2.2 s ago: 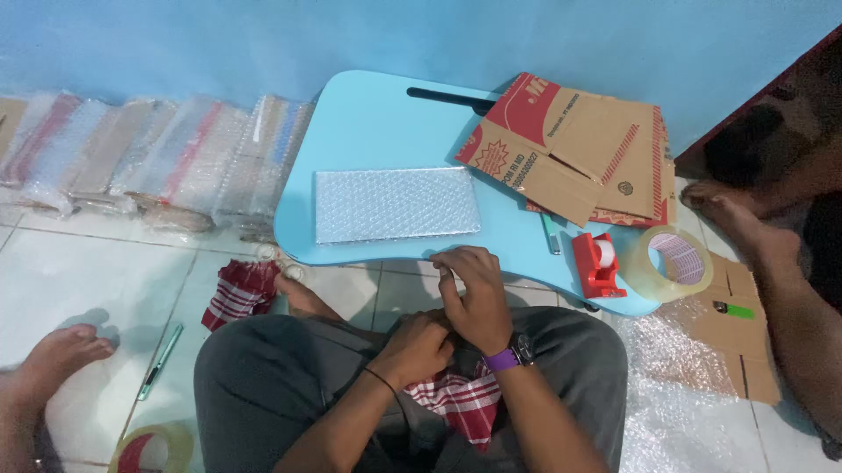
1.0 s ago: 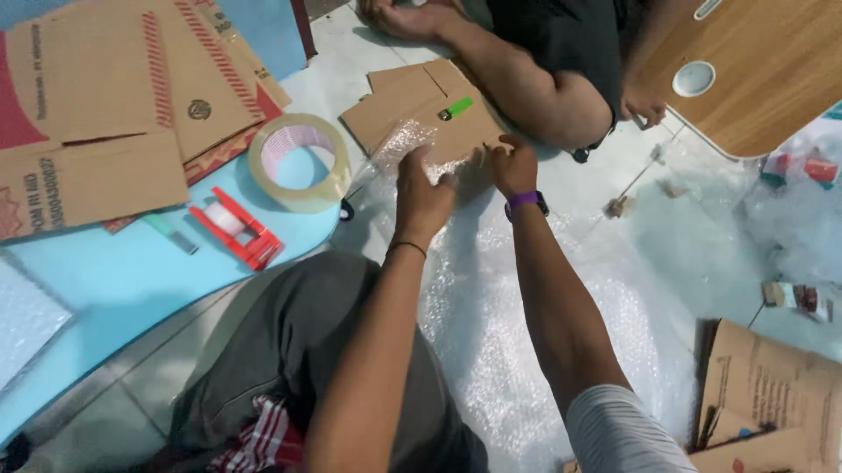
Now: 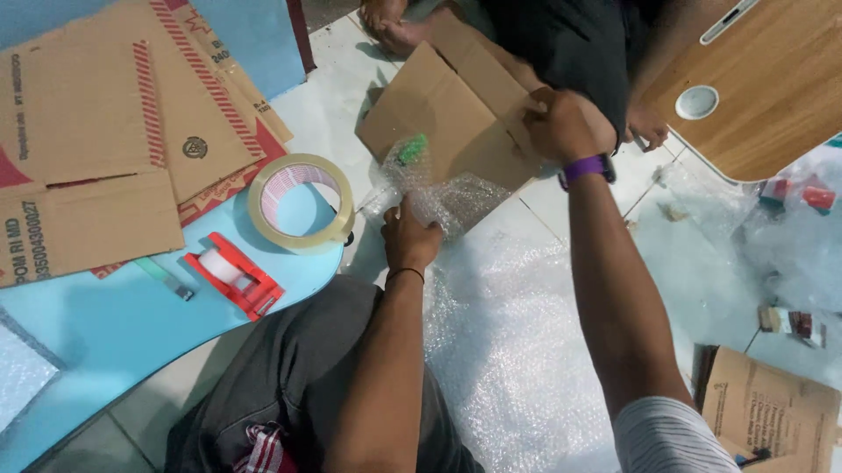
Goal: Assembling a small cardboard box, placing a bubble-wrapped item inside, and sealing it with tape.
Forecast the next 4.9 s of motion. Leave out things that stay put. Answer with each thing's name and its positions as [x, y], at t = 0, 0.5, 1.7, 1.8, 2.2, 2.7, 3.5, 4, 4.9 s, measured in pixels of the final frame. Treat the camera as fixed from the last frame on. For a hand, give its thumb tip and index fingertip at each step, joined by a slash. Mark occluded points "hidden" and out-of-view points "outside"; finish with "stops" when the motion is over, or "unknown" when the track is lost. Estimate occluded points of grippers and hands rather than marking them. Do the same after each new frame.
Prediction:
plain brown cardboard box blank: [454, 125] [493, 110] outside outside outside outside outside outside outside
stack of red-printed flattened cardboard: [118, 138] [118, 138] [118, 138] [118, 138] [118, 138] [128, 100] [131, 101] [125, 116] [92, 101]
loose bubble wrap sheet: [507, 342] [530, 351] [412, 335] stops
green lighter: [412, 150] [415, 176] [319, 286] [302, 306] stops
left hand: [434, 223]/[408, 197] [419, 185]/[409, 172] outside/[56, 395] outside outside outside outside outside outside
right hand: [528, 118]/[531, 104] [599, 111]/[600, 110] [436, 357]/[420, 320] [233, 388]/[212, 341] outside [6, 253]/outside [130, 198]/[65, 169] [86, 270]/[113, 158] outside

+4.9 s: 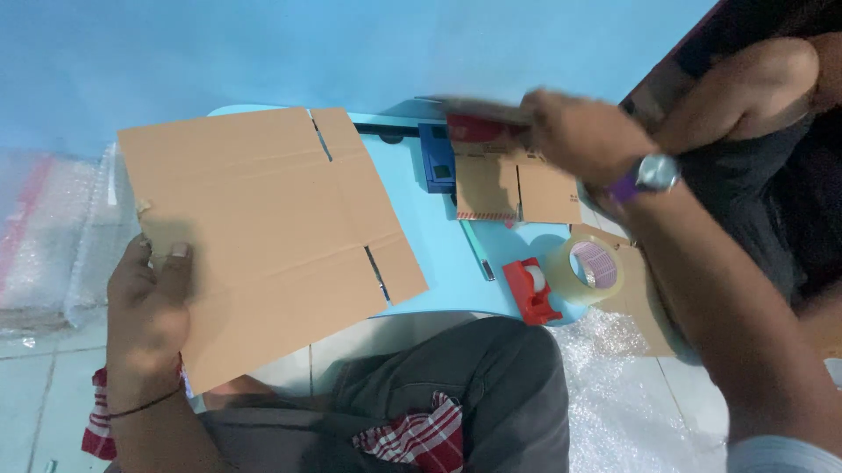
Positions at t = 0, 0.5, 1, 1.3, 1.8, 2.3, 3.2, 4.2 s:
plain brown cardboard box blank: [270, 239] [271, 238] [279, 236] [281, 234] [286, 232] [297, 238] [284, 231] [325, 281]
stack of red-printed flattened cardboard: [513, 151] [498, 158] [506, 71] [497, 61] [508, 61] [511, 61] [530, 89] [530, 89]
left hand: [182, 245]/[188, 226] [186, 244]/[189, 226] [192, 246]/[192, 231] [188, 244]/[189, 219] [191, 242]/[194, 219] [199, 242]/[183, 213] [189, 238]/[170, 212] [214, 269]/[162, 237]
right hand: [534, 126]/[529, 108] [513, 212]/[501, 181] [552, 41]/[553, 32] [525, 38]/[526, 8] [529, 15]/outside [531, 34]/[539, 18] [390, 253]/[394, 215] [601, 223]/[642, 175]

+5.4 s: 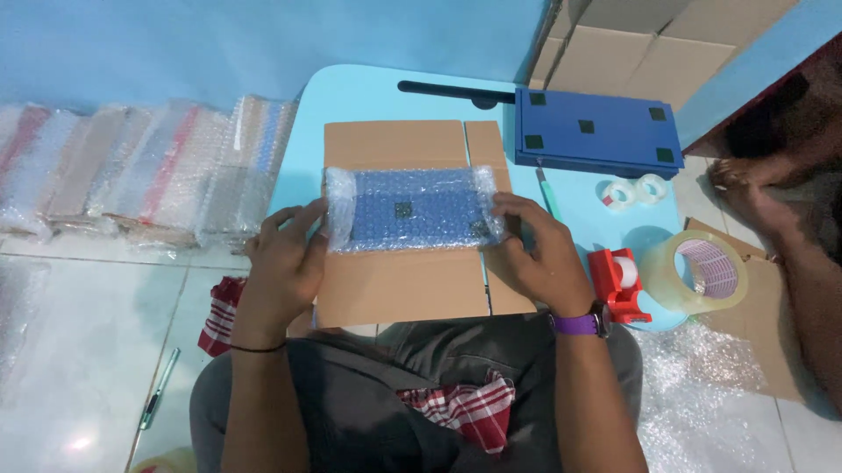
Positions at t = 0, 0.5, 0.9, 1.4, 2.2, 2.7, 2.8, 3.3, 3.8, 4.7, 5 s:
plain brown cardboard box blank: [418, 263] [418, 263] [424, 266] [411, 232] [410, 214] [420, 201] [411, 203] [404, 246] [394, 246] [436, 252] [437, 263]
bubble-wrapped blue item: [413, 209] [418, 209] [418, 199] [418, 199] [418, 199] [447, 183] [440, 186] [420, 209] [396, 240] [410, 179] [403, 182]
left hand: [321, 234]/[325, 203] [305, 267]/[329, 203] [325, 310]/[348, 247] [327, 228]/[326, 249] [330, 225]/[297, 176] [426, 209]/[401, 172] [425, 219]/[389, 192] [413, 245]/[377, 246] [364, 252]/[312, 236] [468, 344]/[436, 267] [363, 219]/[330, 206]
right hand: [513, 238]/[492, 215] [540, 257]/[500, 220] [540, 314]/[515, 244] [522, 347]/[499, 260] [498, 212]/[495, 183] [506, 225]/[495, 192] [508, 210]/[514, 183] [427, 255]/[459, 209] [428, 254]/[442, 205] [418, 235]/[438, 183] [421, 240]/[439, 193]

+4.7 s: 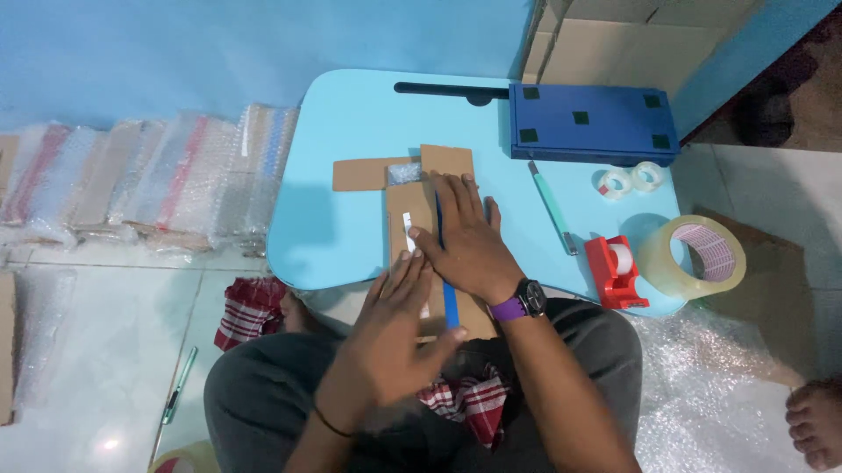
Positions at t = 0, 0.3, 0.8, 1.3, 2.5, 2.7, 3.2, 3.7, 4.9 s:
plain brown cardboard box blank: [432, 243] [435, 255] [439, 255] [439, 253] [442, 242] [448, 244] [445, 247] [451, 252] [440, 241]
left hand: [462, 329]/[433, 258] [363, 215]/[332, 203] [388, 189]/[371, 144] [414, 217]/[428, 177] [410, 214]/[414, 178] [410, 222]/[406, 188] [410, 220]/[401, 187] [420, 275]/[410, 189] [410, 240]/[416, 205]
right hand: [414, 227]/[433, 177] [417, 233]/[435, 187] [417, 232]/[434, 189] [424, 231]/[441, 184] [435, 223]/[467, 181] [419, 239]/[449, 190] [411, 286]/[433, 201] [443, 302]/[421, 214] [436, 290]/[443, 200]

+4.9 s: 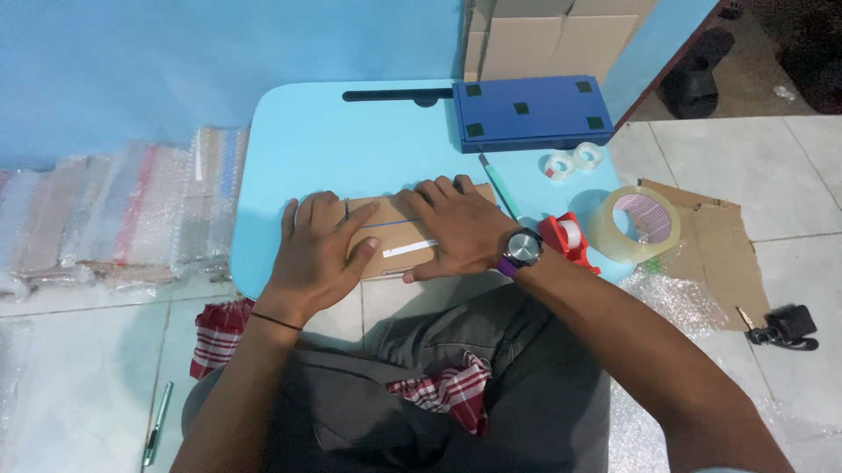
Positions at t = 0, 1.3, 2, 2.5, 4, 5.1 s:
plain brown cardboard box blank: [401, 236] [408, 234] [390, 244] [396, 267] [395, 251] [372, 203]
bubble-wrapped blue item: hidden hidden hidden [364, 335] [407, 309] hidden
left hand: [372, 240]/[374, 206] [370, 265]/[343, 198] [412, 242]/[382, 205] [405, 255]/[365, 216] [397, 246]/[385, 206] [369, 200]/[347, 176]
right hand: [403, 283]/[400, 198] [399, 282]/[402, 202] [437, 274]/[442, 212] [426, 249]/[431, 216] [421, 224]/[410, 198] [395, 296]/[407, 254]

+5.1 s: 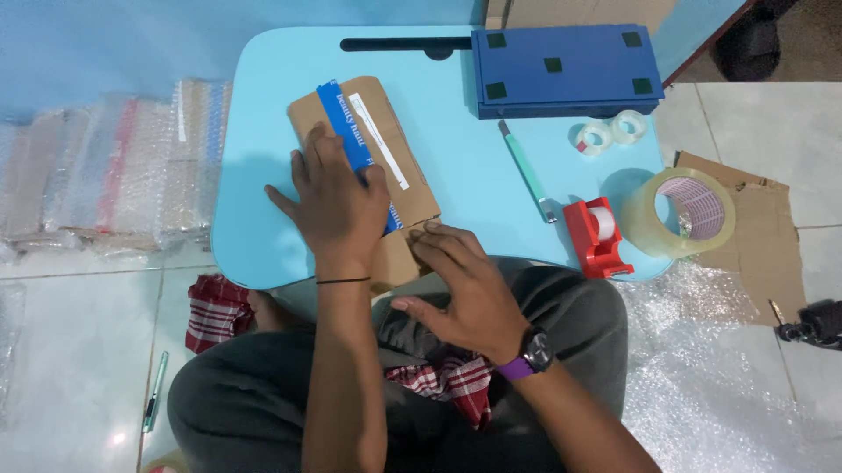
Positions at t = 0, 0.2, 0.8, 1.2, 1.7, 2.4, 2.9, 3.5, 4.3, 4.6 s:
plain brown cardboard box blank: [368, 181] [368, 183] [367, 182] [366, 179] [363, 187] [374, 187] [372, 191] [367, 194] [358, 202] [382, 214]
large clear packing tape roll: [680, 212] [680, 212] [680, 212] [680, 212] [680, 212] [680, 212] [680, 212] [771, 167] [407, 114] [406, 117]
left hand: [366, 176]/[342, 145] [359, 175]/[338, 143] [365, 178]/[342, 141] [372, 184]/[359, 143] [414, 240]/[385, 157] [415, 234]/[419, 179] [418, 231]/[419, 177] [424, 231]/[413, 176] [400, 230]/[367, 159] [359, 149]/[351, 143]
right hand: [391, 295]/[407, 244] [404, 258]/[414, 233] [406, 247]/[414, 205] [408, 238]/[411, 198] [419, 247]/[410, 200] [576, 304]/[569, 280] [666, 272]/[657, 263] [767, 229]/[769, 197] [441, 130]/[419, 120] [438, 129]/[418, 111]

